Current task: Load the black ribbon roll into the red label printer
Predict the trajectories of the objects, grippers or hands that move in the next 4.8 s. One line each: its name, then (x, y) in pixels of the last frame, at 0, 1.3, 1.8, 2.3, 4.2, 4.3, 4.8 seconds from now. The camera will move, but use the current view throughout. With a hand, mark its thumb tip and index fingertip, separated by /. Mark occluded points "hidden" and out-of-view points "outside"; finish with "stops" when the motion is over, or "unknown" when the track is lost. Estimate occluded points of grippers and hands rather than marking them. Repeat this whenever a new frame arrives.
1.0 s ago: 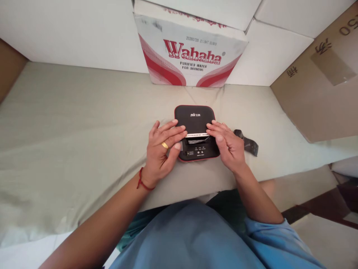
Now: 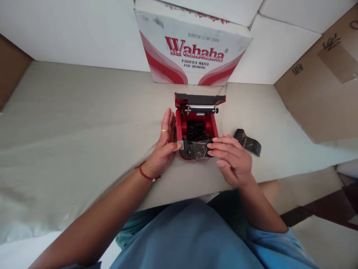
black ribbon roll: (196, 134) hidden (225, 157) stops
black ribbon roll: (244, 140) (244, 140) (244, 140) (251, 147) (192, 133) (193, 133) (199, 147)
left hand: (183, 147)/(171, 108) (182, 145)/(178, 111) (182, 144)/(179, 111) (183, 145)/(179, 111) (191, 158)/(201, 157) (191, 159)/(201, 157) (188, 158)/(197, 159)

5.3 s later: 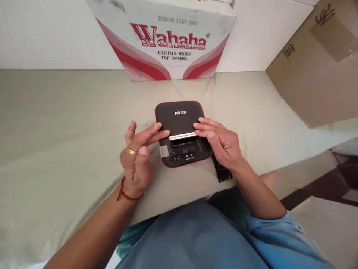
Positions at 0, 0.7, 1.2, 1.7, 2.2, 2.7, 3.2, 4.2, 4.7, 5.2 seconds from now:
black ribbon roll: (223, 173) (223, 173) (223, 173) (223, 173) (223, 173) (223, 173) (223, 173) (221, 154) (233, 149) (184, 128)
black ribbon roll: (185, 147) (185, 147) (185, 147) (185, 147) (183, 129) (183, 123) (186, 131) (221, 155) stops
left hand: (143, 150)/(160, 127) (163, 148)/(144, 109) (165, 149)/(146, 111) (168, 150)/(153, 114) (169, 150)/(159, 118) (169, 149)/(161, 118) (157, 145)/(156, 147) (158, 136)/(146, 155) (144, 133)/(150, 148) (180, 173)/(185, 163)
right hand: (206, 132)/(189, 136) (203, 172)/(187, 161) (203, 171)/(189, 161) (200, 165)/(190, 164) (188, 122)/(184, 122) (189, 125)/(185, 117) (191, 131)/(193, 123) (217, 151)/(209, 146) (205, 146)/(200, 128) (188, 126)/(178, 118)

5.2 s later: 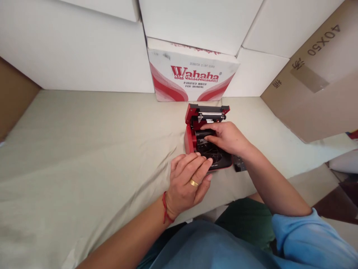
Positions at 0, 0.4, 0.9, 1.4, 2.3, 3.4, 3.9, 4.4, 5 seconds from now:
black ribbon roll: (205, 137) (205, 144) (207, 142) (210, 157) (213, 157) (213, 157) (204, 142) (255, 155) (232, 178)
left hand: (208, 173)/(216, 162) (205, 169)/(212, 165) (206, 167)/(217, 164) (204, 168)/(218, 167) (190, 153)/(197, 147) (196, 156)/(188, 126) stops
right hand: (207, 137)/(198, 130) (212, 131)/(210, 135) (238, 108)/(217, 108) (230, 143)/(214, 143) (225, 155)/(211, 152) (211, 133)/(209, 140) (207, 137)/(206, 141) (258, 164)/(245, 154) (239, 135)/(236, 133)

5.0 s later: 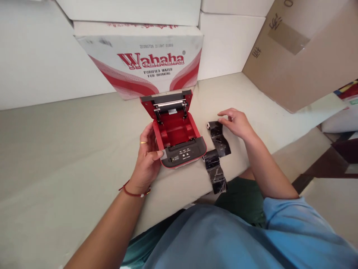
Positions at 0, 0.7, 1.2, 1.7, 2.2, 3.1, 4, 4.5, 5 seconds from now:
black ribbon roll: (216, 129) (275, 112) (180, 131) (176, 132) (167, 137) (173, 135) (180, 148) stops
left hand: (163, 152)/(154, 123) (164, 153)/(155, 123) (164, 152)/(154, 123) (165, 153)/(155, 123) (165, 152)/(154, 123) (180, 168)/(190, 163) (173, 168)/(167, 149) (159, 153)/(160, 136) (162, 155)/(141, 121)
right hand: (219, 119)/(216, 118) (277, 121)/(258, 117) (180, 134)/(174, 127) (179, 126)/(180, 130) (177, 147)/(171, 149) (206, 117)/(193, 111) (193, 138)/(182, 138) (193, 138)/(182, 138) (200, 164)/(186, 156)

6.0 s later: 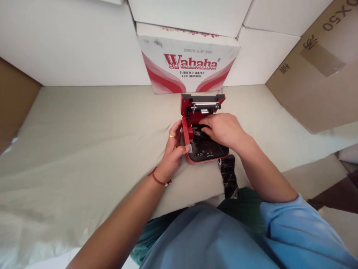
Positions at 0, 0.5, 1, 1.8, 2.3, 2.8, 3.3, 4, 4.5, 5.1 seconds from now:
black ribbon roll: (227, 167) (227, 167) (227, 167) (230, 171) (204, 129) (200, 129) (199, 131) (199, 132) (202, 142) (202, 150)
black ribbon roll: (200, 132) (201, 129) (246, 138) (248, 142) stops
left hand: (190, 149)/(183, 121) (190, 147)/(183, 120) (190, 147)/(183, 120) (190, 147)/(183, 122) (191, 147)/(183, 121) (190, 148)/(184, 121) (189, 147)/(183, 122) (200, 162)/(212, 158) (199, 164)/(214, 160) (179, 142)/(193, 134)
right hand: (206, 127)/(200, 128) (207, 129)/(201, 123) (248, 137)/(249, 132) (234, 171)/(228, 167) (208, 131)/(200, 125) (201, 132)/(195, 123) (217, 166)/(206, 154) (238, 112)/(230, 104) (229, 108)/(214, 114) (222, 133)/(211, 134)

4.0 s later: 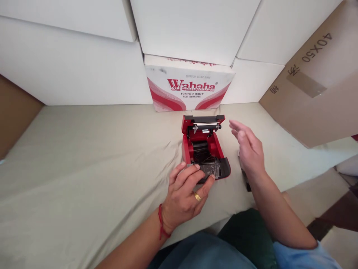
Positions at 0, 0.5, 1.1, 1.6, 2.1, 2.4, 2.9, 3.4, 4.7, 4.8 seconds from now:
red label printer with black lid: (204, 147) (205, 150) (206, 153) (206, 155) (205, 154) (203, 152) (204, 148) stops
black ribbon roll: (201, 149) (204, 159) (204, 169) (204, 169) (204, 169) (204, 169) (201, 152) (201, 150) (232, 171) (232, 171)
black ribbon roll: (246, 176) (246, 176) (246, 176) (246, 176) (246, 176) (246, 176) (246, 176) (246, 176) (248, 162) (247, 161)
left hand: (202, 182)/(215, 178) (201, 185)/(217, 180) (181, 161)/(195, 153) (190, 167)/(187, 144) (191, 167)/(181, 129) (195, 166)/(178, 130) (194, 167)/(185, 133) stops
right hand: (239, 131)/(230, 122) (231, 129)/(215, 133) (224, 151)/(212, 152) (221, 178)/(209, 178) (224, 183)/(214, 180) (223, 185)/(214, 179) (207, 146)/(204, 150) (206, 150)/(200, 146) (246, 162)/(242, 155) (248, 162)/(245, 156)

